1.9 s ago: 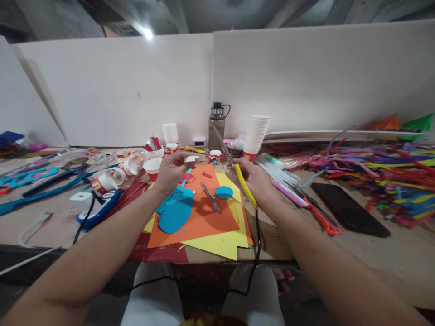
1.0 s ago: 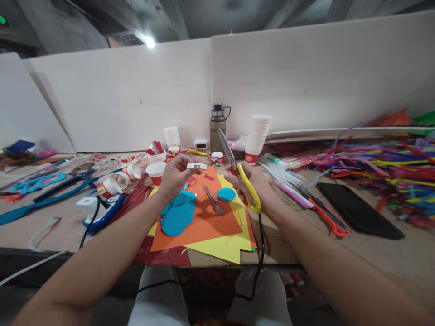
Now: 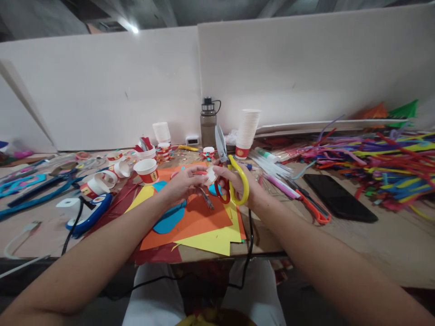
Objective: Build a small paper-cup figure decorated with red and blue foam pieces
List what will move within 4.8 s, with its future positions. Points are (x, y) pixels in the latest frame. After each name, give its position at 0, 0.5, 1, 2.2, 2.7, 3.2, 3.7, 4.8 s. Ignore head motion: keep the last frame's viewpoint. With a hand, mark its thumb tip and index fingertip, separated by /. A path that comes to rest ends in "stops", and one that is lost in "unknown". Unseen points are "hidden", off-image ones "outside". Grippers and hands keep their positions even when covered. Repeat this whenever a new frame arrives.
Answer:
large scissors with yellow and red handles: (228, 166) (231, 166) (234, 165) (251, 196) (248, 197) (265, 192) (265, 192) (259, 186)
white cut-off paper cup base: (211, 175) (212, 180) (208, 177) (180, 156) (188, 159) (201, 167) (212, 187) (211, 188)
red cup piece with blue foam tabs: (178, 177) (178, 177) (178, 177) (178, 177) (179, 176) (180, 176) (181, 176) (182, 166)
left hand: (210, 177)/(209, 171) (212, 183)/(213, 180) (206, 177)/(201, 178) (182, 161)/(179, 159) (185, 160)/(186, 159) (197, 166)/(199, 175) (176, 173)/(178, 174) (178, 163)/(177, 166)
right hand: (213, 167)/(215, 168) (214, 167)/(216, 173) (219, 160)/(222, 169) (258, 198)/(251, 194) (240, 188)/(239, 182) (196, 176)/(196, 160) (211, 197)/(213, 186) (262, 195)/(255, 179)

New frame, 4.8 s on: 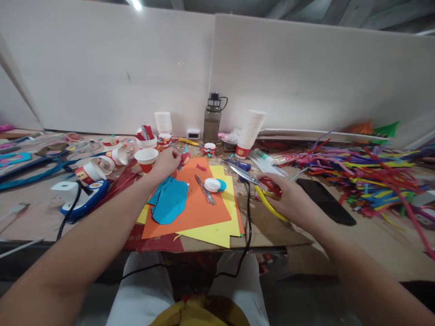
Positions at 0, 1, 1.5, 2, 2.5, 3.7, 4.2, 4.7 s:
large scissors with yellow and red handles: (260, 186) (241, 205) stops
red cup piece with blue foam tabs: (184, 159) (190, 159) (190, 159) (189, 161) (198, 154) (203, 155) (207, 157) (208, 157)
blue hot glue gun: (241, 166) (238, 164) (241, 163) (246, 156) (252, 147) (238, 151) (236, 151) (235, 152)
left hand: (181, 156)/(179, 159) (187, 157)/(188, 155) (189, 158)/(195, 155) (189, 159)/(196, 155) (198, 153)/(202, 147) (197, 147)/(207, 148) (201, 145)/(211, 152) (203, 146)/(213, 153)
right hand: (261, 194)/(256, 178) (236, 174)/(239, 169) (242, 169)/(242, 169) unknown

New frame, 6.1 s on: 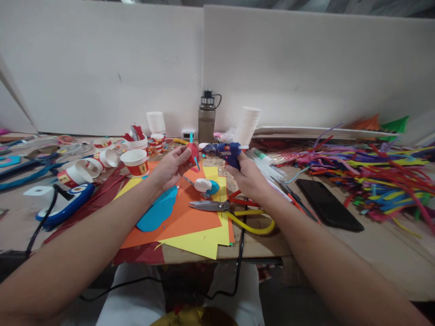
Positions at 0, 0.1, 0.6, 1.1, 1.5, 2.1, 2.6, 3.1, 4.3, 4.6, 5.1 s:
red cup piece with blue foam tabs: (193, 153) (193, 153) (192, 152) (192, 150) (191, 150) (197, 158) (199, 160) (200, 161) (198, 162) (196, 159) (194, 156)
left hand: (192, 148)/(196, 146) (192, 149)/(195, 145) (193, 150)/(194, 144) (193, 151)/(193, 144) (192, 150)/(192, 144) (188, 144)/(200, 153) (189, 146)/(204, 155) (190, 146)/(205, 156) (188, 146)/(205, 155) (188, 145)/(204, 153) (187, 143)/(200, 150)
right hand: (226, 165)/(223, 151) (226, 166)/(223, 151) (225, 166)/(222, 153) (225, 168)/(221, 152) (225, 168)/(222, 152) (226, 164)/(224, 153) (226, 164)/(224, 151) (225, 165)/(222, 150) (224, 166)/(219, 152) (223, 167)/(220, 153) (227, 167)/(223, 160)

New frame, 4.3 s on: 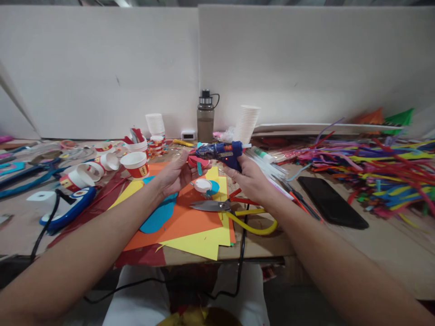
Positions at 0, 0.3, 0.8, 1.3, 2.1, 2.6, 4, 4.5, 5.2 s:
white cut-off paper cup base: (203, 186) (203, 186) (203, 186) (203, 186) (202, 184) (211, 158) (206, 162) stops
red cup piece with blue foam tabs: (197, 163) (195, 159) (193, 157) (189, 150) (182, 145) (186, 147) (196, 159) (195, 162) (196, 164)
blue hot glue gun: (224, 152) (223, 151) (222, 151) (247, 150) (251, 166) stops
left hand: (186, 147)/(204, 155) (186, 146)/(202, 153) (185, 145)/(199, 150) (183, 149)/(184, 147) (182, 147)/(180, 142) (189, 157)/(189, 137) (198, 172)/(201, 146) (201, 176)/(204, 149) (201, 177)/(204, 149)
right hand: (223, 166)/(217, 152) (222, 167)/(218, 153) (225, 167)/(222, 160) (241, 158)/(240, 165) (199, 188)/(205, 187) (211, 168)/(211, 149) (205, 172)/(209, 152) (205, 173)/(208, 154) (204, 175)/(206, 155)

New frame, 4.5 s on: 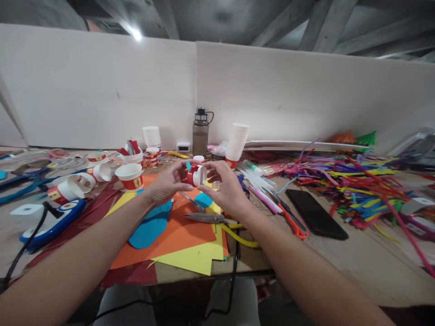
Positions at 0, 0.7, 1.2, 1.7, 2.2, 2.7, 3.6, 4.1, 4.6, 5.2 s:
white cut-off paper cup base: (198, 177) (200, 178) (199, 178) (199, 178) (199, 178) (194, 170) (192, 166) (194, 171) (197, 174) (199, 178)
left hand: (195, 189)/(198, 163) (195, 190)/(199, 163) (194, 190)/(198, 163) (195, 190)/(199, 164) (195, 190)/(199, 164) (190, 177)/(196, 161) (179, 159)/(197, 160) (186, 173)/(198, 161) (194, 184)/(198, 159) (197, 191)/(201, 162)
right hand: (199, 186)/(202, 168) (198, 188)/(200, 169) (198, 188)/(199, 169) (198, 188)/(199, 169) (198, 188)/(199, 168) (199, 183)/(206, 160) (207, 176)/(202, 168) (208, 173)/(207, 166) (199, 183)/(204, 165) (198, 190)/(201, 166)

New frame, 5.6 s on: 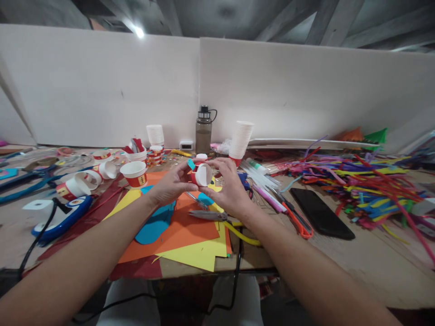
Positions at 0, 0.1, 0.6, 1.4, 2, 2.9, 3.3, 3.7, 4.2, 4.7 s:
large scissors with yellow and red handles: (227, 219) (227, 219) (227, 219) (227, 219) (227, 219) (227, 220) (228, 181) (214, 186) (213, 189) (211, 200)
white cut-off paper cup base: (203, 176) (203, 175) (202, 173) (184, 163) (178, 163) (172, 162) (171, 163) (173, 164) (177, 163) (190, 169)
red cup piece with blue foam tabs: (194, 173) (194, 172) (194, 171) (182, 170) (177, 170) (170, 169) (169, 171) (172, 171) (176, 170) (189, 177)
left hand: (200, 188)/(204, 160) (200, 186)/(204, 160) (199, 182)/(203, 161) (171, 155)/(191, 158) (171, 153)/(187, 161) (165, 150)/(179, 157) (160, 151)/(179, 157) (163, 152)/(180, 157) (167, 152)/(185, 157) (180, 160)/(198, 160)
right hand: (200, 187)/(204, 164) (199, 188)/(205, 163) (202, 182)/(207, 162) (218, 166)/(219, 161) (212, 181)/(212, 184) (244, 227)/(229, 211) (233, 192)/(233, 186) (216, 189)/(217, 180) (216, 193)/(217, 185) (202, 176)/(203, 168)

